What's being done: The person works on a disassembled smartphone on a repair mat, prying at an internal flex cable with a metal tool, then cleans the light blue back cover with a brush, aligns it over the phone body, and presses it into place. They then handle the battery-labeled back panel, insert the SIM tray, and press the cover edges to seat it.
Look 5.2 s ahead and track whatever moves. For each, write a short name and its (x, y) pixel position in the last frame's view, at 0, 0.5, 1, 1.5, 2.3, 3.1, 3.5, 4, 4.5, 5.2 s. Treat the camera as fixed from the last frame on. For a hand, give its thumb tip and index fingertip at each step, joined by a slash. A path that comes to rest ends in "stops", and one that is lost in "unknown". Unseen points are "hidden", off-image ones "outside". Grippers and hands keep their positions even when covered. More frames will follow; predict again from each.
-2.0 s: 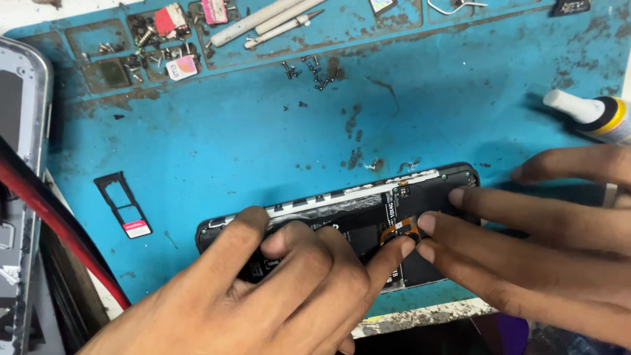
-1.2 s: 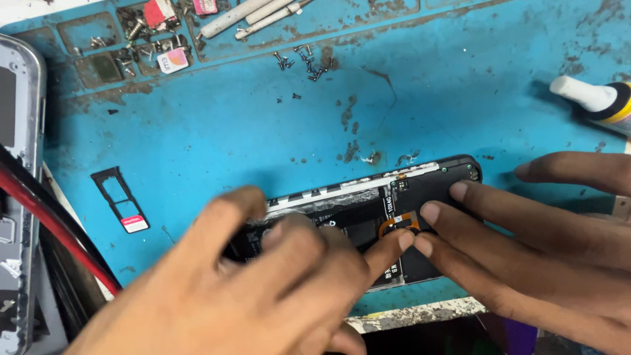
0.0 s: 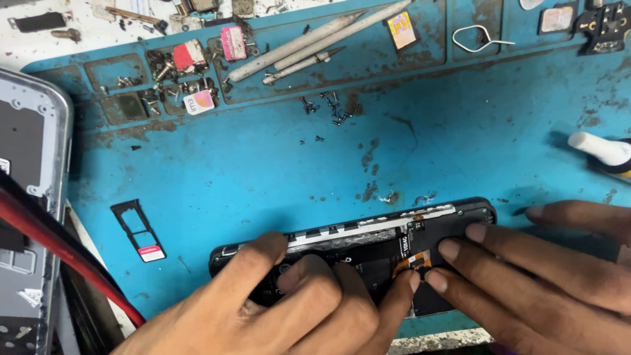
orange flex cable with round fingerprint sensor: (413, 262) (412, 261) (411, 258) (407, 257) (401, 256) (396, 250) (397, 249) (399, 249) (393, 250) (391, 253)
left hand: (336, 288)/(400, 263) (308, 281)/(398, 261) (315, 286)/(397, 259) (344, 303)/(414, 272) (350, 322)/(402, 265) outside/(388, 259) outside/(388, 261) outside/(388, 264) outside/(380, 263) (375, 330)/(378, 247)
right hand: (485, 318)/(437, 279) (510, 274)/(443, 277) (487, 274)/(434, 279) (479, 276)/(428, 283) (459, 297)/(428, 271) (434, 268)/(426, 233) (424, 264)/(419, 228) (426, 265)/(417, 228) (419, 268)/(420, 231) (424, 270)/(419, 236)

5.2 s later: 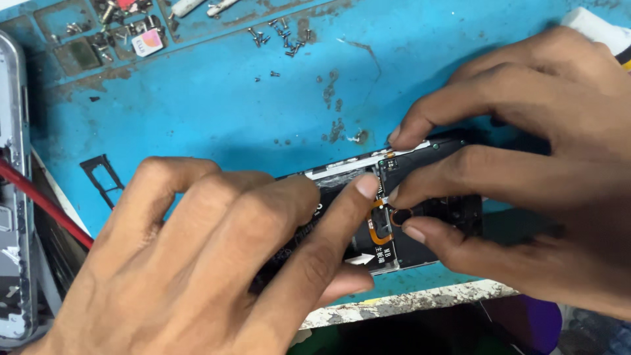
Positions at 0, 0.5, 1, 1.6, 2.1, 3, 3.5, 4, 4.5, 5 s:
orange flex cable with round fingerprint sensor: (386, 215) (400, 203) (407, 207) (407, 209) (410, 208) (410, 214) (402, 217) (404, 216) (407, 214) (432, 233)
left hand: (361, 284)/(357, 193) (392, 264)/(360, 197) (387, 254)/(381, 200) (393, 241)/(382, 206) (392, 232)/(380, 212) (385, 250)/(374, 228) (357, 251)/(380, 247) (366, 239)/(377, 232) (396, 225)/(375, 252) (348, 241)/(372, 224)
right hand: (424, 232)/(414, 193) (432, 210)/(426, 172) (434, 212)/(424, 179) (429, 221)/(425, 191) (427, 222)/(425, 179) (432, 217)/(434, 197) (447, 220)/(445, 200) (443, 219)/(444, 198) (459, 233)/(454, 193) (482, 267)/(463, 246)

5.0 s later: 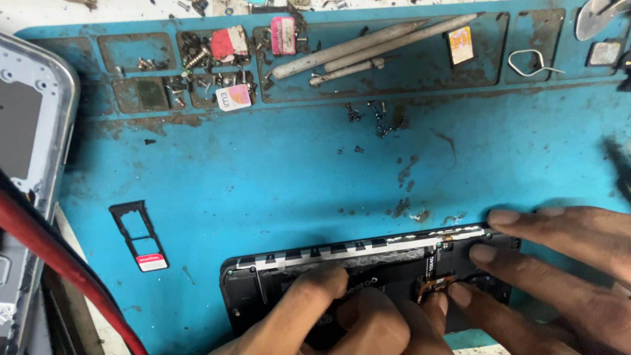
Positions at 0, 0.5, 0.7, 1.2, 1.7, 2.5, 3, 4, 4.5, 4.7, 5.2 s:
metal tweezers: hidden hidden hidden hidden hidden hidden hidden outside (629, 290) (611, 302) (577, 324)
orange flex cable with round fingerprint sensor: (435, 286) (442, 286) (444, 285) (434, 285) (436, 289) (430, 285) (354, 254) (327, 211) (402, 262) (412, 259) (424, 269)
left hand: (357, 286)/(387, 276) (405, 302)/(402, 297) (394, 302)/(391, 311) (411, 294)/(392, 321) (442, 283)/(403, 312) (366, 306)/(382, 314) (321, 280)/(353, 260) (279, 237)/(323, 224) outside/(396, 269) outside/(389, 270) (371, 325)/(415, 277)
right hand: (467, 316)/(459, 299) (469, 325)/(461, 296) (480, 325)/(459, 285) (473, 343)/(451, 290) (482, 344)/(459, 298) (479, 317)/(437, 294) outside outside outside outside (607, 284)/(596, 265)

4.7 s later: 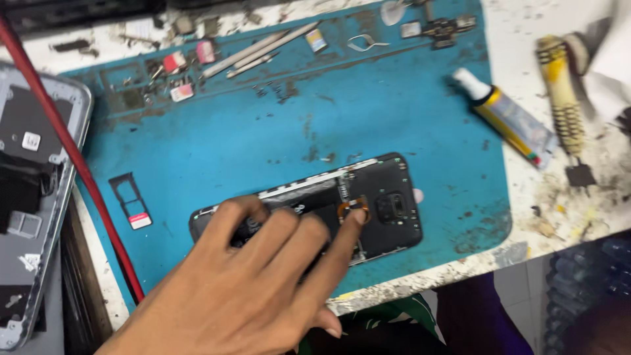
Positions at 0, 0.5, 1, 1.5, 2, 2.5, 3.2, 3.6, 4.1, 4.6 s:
metal tweezers: (564, 238) (557, 277) (486, 237) (499, 255) (483, 245) (485, 248) (480, 248) (481, 248) (473, 247) (472, 249)
orange flex cable with round fingerprint sensor: (353, 209) (363, 215) (369, 218) (377, 224) (384, 228) (391, 235) (380, 228) (377, 226) stops
left hand: (335, 315)/(336, 221) (331, 272)/(357, 221) (316, 243)/(364, 219) (316, 254)/(367, 232) (315, 256)/(369, 235) (281, 260)/(374, 247) (326, 256)/(370, 234) (315, 254)/(361, 234) (310, 255)/(361, 233) (347, 253)/(364, 228)
right hand: (575, 162)/(577, 146) (569, 231)/(557, 218) (456, 267)/(468, 237) (462, 264)/(472, 241) (449, 265)/(447, 240) (435, 252)/(438, 248) (424, 245)/(424, 237) (446, 260)/(441, 245) (436, 263)/(434, 235) (437, 258)/(435, 236)

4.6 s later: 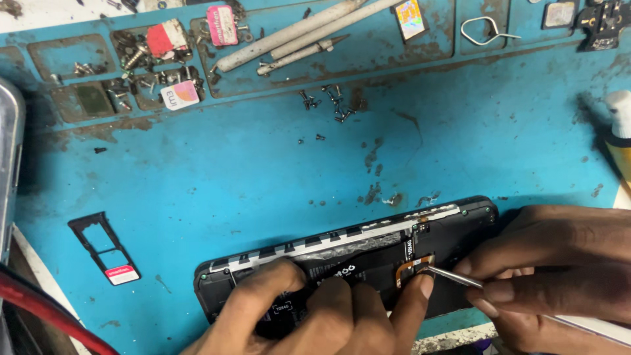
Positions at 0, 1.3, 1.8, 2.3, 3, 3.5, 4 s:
metal tweezers: (532, 307) (533, 301) (522, 282) (513, 280) (509, 282) (502, 284) (511, 279)
orange flex cable with round fingerprint sensor: (414, 266) (403, 264) (392, 262) (375, 259) (366, 258) (358, 259) (354, 253)
left hand: (377, 288)/(406, 269) (373, 295)/(401, 283) (353, 309)/(399, 286) (354, 320)/(390, 282) (343, 313)/(384, 277) (345, 322)/(380, 267) (328, 328)/(374, 273)
right hand: (478, 299)/(490, 287) (482, 308)/(494, 283) (474, 279)/(491, 262) (457, 279)/(478, 252) (449, 282)/(473, 256) (443, 286)/(461, 261) (445, 279)/(474, 255)

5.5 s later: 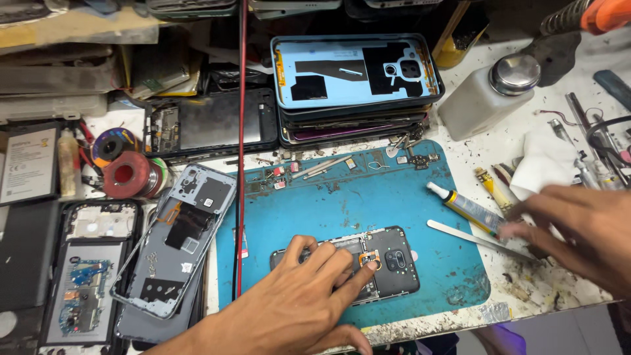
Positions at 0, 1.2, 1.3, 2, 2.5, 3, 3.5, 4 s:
metal tweezers: (481, 242) (481, 242) (480, 229) (477, 228) stops
light blue phone back cover: (355, 71) (344, 55) (340, 55) (381, 240) (406, 291) (403, 295) (405, 291) (429, 314)
left hand: (372, 353)/(368, 264) (285, 104)/(272, 89) (281, 108)/(266, 93) (311, 317)/(304, 299) outside/(355, 267) (383, 353)/(355, 288) (390, 354)/(373, 302) (387, 336)/(363, 289)
right hand: (499, 237)/(507, 224) (479, 254)/(485, 239) (484, 244)/(490, 231) (485, 237)/(485, 179) (499, 274)/(496, 218) (475, 303)/(477, 287) (456, 304)/(460, 288) (474, 328)/(465, 309)

